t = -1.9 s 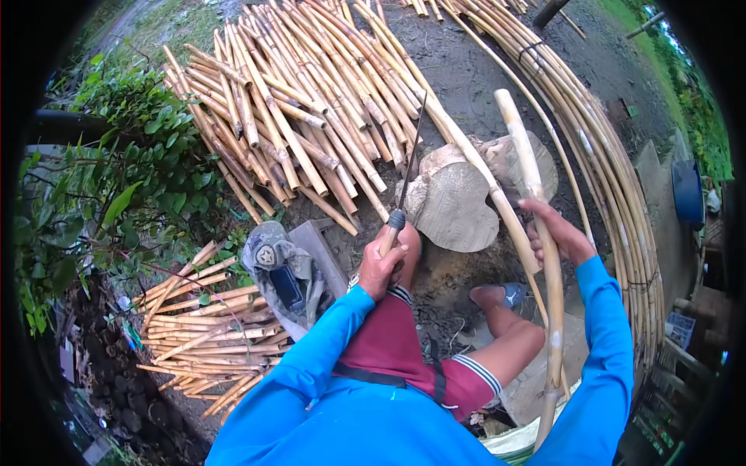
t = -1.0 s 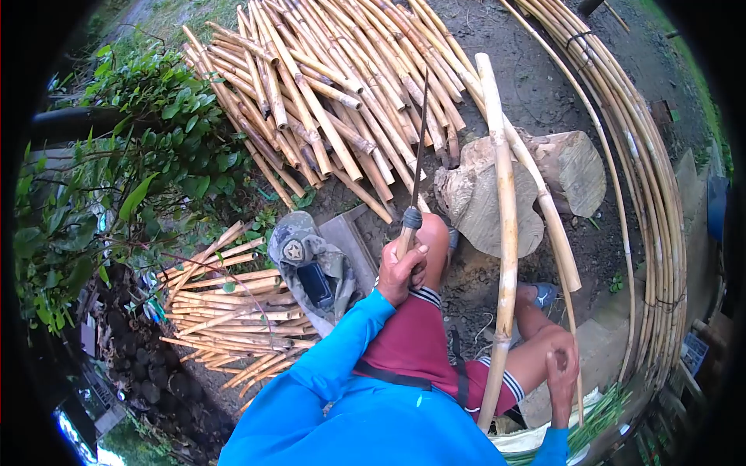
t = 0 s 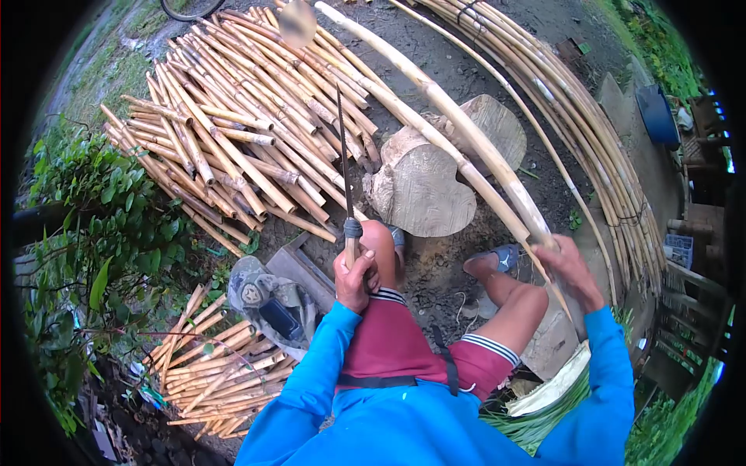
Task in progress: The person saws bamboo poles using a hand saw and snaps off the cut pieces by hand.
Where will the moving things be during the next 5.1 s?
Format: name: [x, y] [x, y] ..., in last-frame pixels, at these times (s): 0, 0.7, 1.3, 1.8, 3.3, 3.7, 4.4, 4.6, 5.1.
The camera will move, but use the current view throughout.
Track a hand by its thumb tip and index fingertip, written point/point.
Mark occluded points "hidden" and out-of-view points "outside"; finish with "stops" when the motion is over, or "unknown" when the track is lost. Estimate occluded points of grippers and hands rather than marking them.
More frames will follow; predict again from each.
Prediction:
hand saw: [349, 196] [346, 195] [343, 190] [355, 188] hidden [520, 302] outside outside [249, 414]
cut bamboo piece: [464, 126] [464, 161] [424, 119] [419, 111] hidden [515, 136] [249, 284] [255, 464] [262, 427]
cut bamboo piece: [434, 136] [434, 136] [434, 136] [396, 118] hidden hidden [235, 326] [235, 461] [252, 418]
right hand: [536, 248]/[537, 254] [481, 155]/[483, 173] [498, 203]/[514, 204] [506, 208]/[499, 221] unknown

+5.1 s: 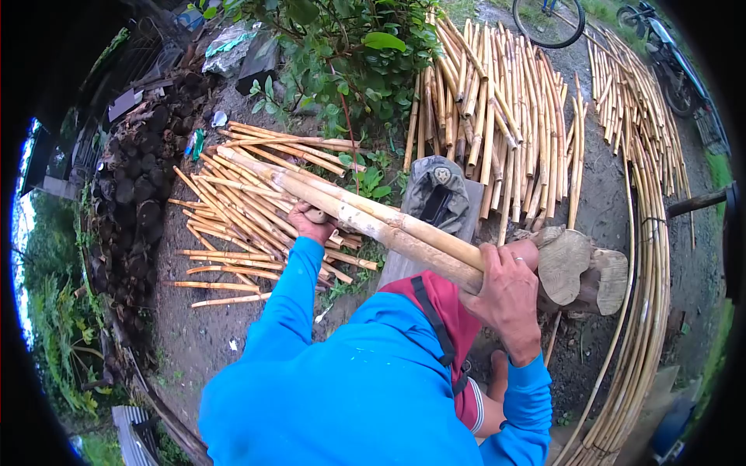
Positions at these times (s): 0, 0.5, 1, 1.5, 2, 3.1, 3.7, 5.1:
hand saw: [312, 214] [275, 198] [253, 178] [379, 52] [604, 263] [567, 222] [578, 260] [575, 255]
cut bamboo piece: [350, 218] [310, 199] hidden hidden hidden hidden hidden hidden
cut bamboo piece: [359, 204] [320, 190] hidden hidden hidden hidden hidden hidden
long bamboo pole: [631, 274] [631, 274] [631, 274] [631, 274] [631, 274] [631, 274] [616, 352] [625, 405]
left hand: [306, 203]/[313, 188] [267, 188]/[272, 184] [271, 175]/[273, 176] [403, 96]/[406, 94] [579, 290]/[573, 289] [529, 269]/[532, 263] [557, 296]/[560, 292] [553, 281]/[548, 285]
right hand: [467, 288]/[487, 257] [374, 246]/[391, 221] [469, 305]/[467, 294] [518, 375]/[513, 373] [520, 365]/[510, 365] [595, 378]/[602, 380] [588, 376]/[586, 381] outside

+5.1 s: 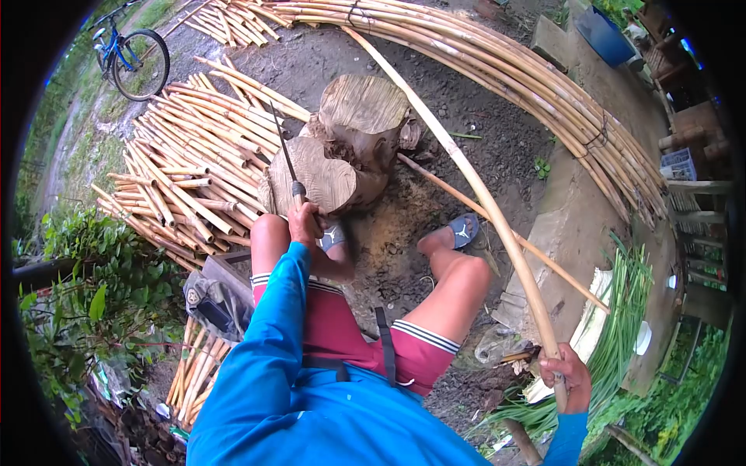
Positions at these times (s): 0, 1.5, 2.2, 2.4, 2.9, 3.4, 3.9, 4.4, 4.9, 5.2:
hand saw: [290, 169] [278, 170] [288, 170] [287, 167] [287, 166] [281, 166] [293, 167] [296, 192] [291, 171] [292, 169]
long bamboo pole: [480, 190] [510, 256] [452, 227] [431, 211] [453, 231] [453, 231] [453, 231] [437, 221] [397, 189] [392, 186]
thin bamboo stick: [513, 234] [513, 234] [513, 234] [513, 234] [514, 240] [525, 255] [527, 288] [515, 279] [509, 269] [505, 274]
left hand: [312, 205]/[318, 210] [296, 198]/[302, 200] [308, 204]/[313, 210] [307, 202]/[310, 208] [306, 203]/[308, 209] [295, 203]/[299, 209] [310, 200]/[309, 207] stops
right hand: [542, 364]/[547, 364] [534, 308]/[541, 301] [496, 277]/[500, 275] [495, 271]/[491, 268] [477, 215]/[487, 210] [509, 239]/[522, 247] [506, 288]/[522, 292] [514, 286]/[527, 284] [516, 280]/[531, 285] [511, 282]/[526, 290]

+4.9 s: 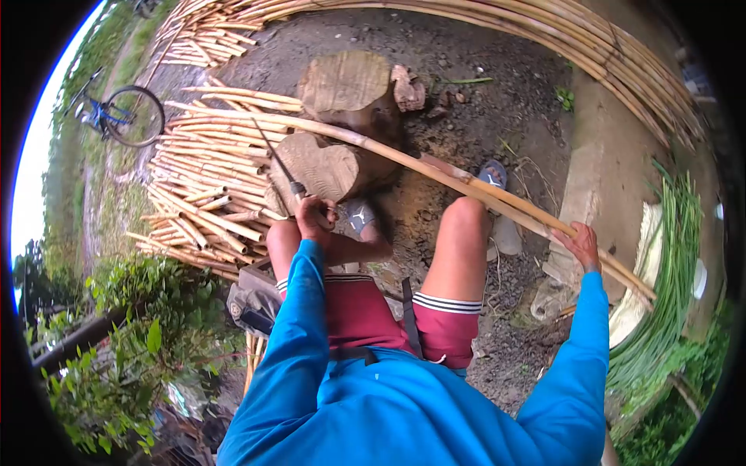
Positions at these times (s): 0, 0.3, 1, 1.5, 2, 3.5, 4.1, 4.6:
hand saw: [287, 172] [289, 170] [390, 169] [388, 170] [390, 172] [412, 189] [407, 202] [428, 167]
long bamboo pole: [402, 158] [396, 157] [414, 166] [406, 162] [416, 165] [435, 168] [438, 169] [442, 172]
thin bamboo stick: [548, 219] [546, 225] [552, 228] [553, 207] [558, 184] [561, 171] stops
left hand: [312, 196]/[320, 202] [311, 193]/[318, 201] [378, 200]/[377, 218] [377, 198]/[374, 212] [381, 207]/[380, 208] [395, 217]/[393, 231] [397, 233]/[389, 235] [413, 212]/[400, 221]
right hand: [556, 232]/[574, 235] [550, 236]/[569, 242] [548, 237]/[567, 241] [542, 212]/[559, 220] [503, 162]/[515, 158] [438, 174]/[463, 186] [454, 189]/[468, 183] [456, 186]/[469, 181]

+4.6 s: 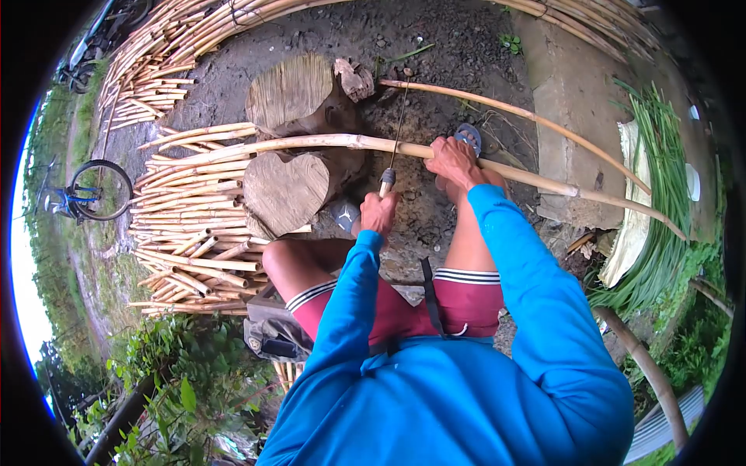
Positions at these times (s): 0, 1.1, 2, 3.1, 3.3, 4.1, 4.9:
hand saw: [395, 149] [395, 153] [396, 153] [397, 145] [390, 204] stops
left hand: [394, 197]/[384, 209] [399, 198]/[395, 207] [398, 198]/[395, 210] [396, 201]/[392, 215] [390, 243]/[385, 249] stops

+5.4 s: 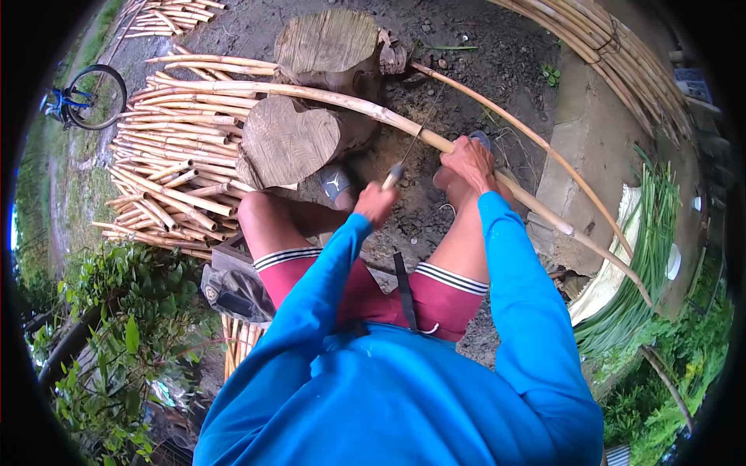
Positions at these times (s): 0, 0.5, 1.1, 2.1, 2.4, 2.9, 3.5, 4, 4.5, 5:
hand saw: [410, 149] [425, 128] [396, 181] [429, 127] [401, 176] [393, 176] [390, 168] [365, 150] [375, 152] [391, 158]
left hand: [396, 201]/[388, 209] [408, 184]/[402, 189] [384, 220]/[376, 225] [411, 183]/[408, 187] [389, 220]/[379, 230] [380, 224]/[373, 228] [377, 219]/[369, 224] [366, 200]/[359, 210] [373, 203]/[366, 211] [385, 206]/[377, 215]

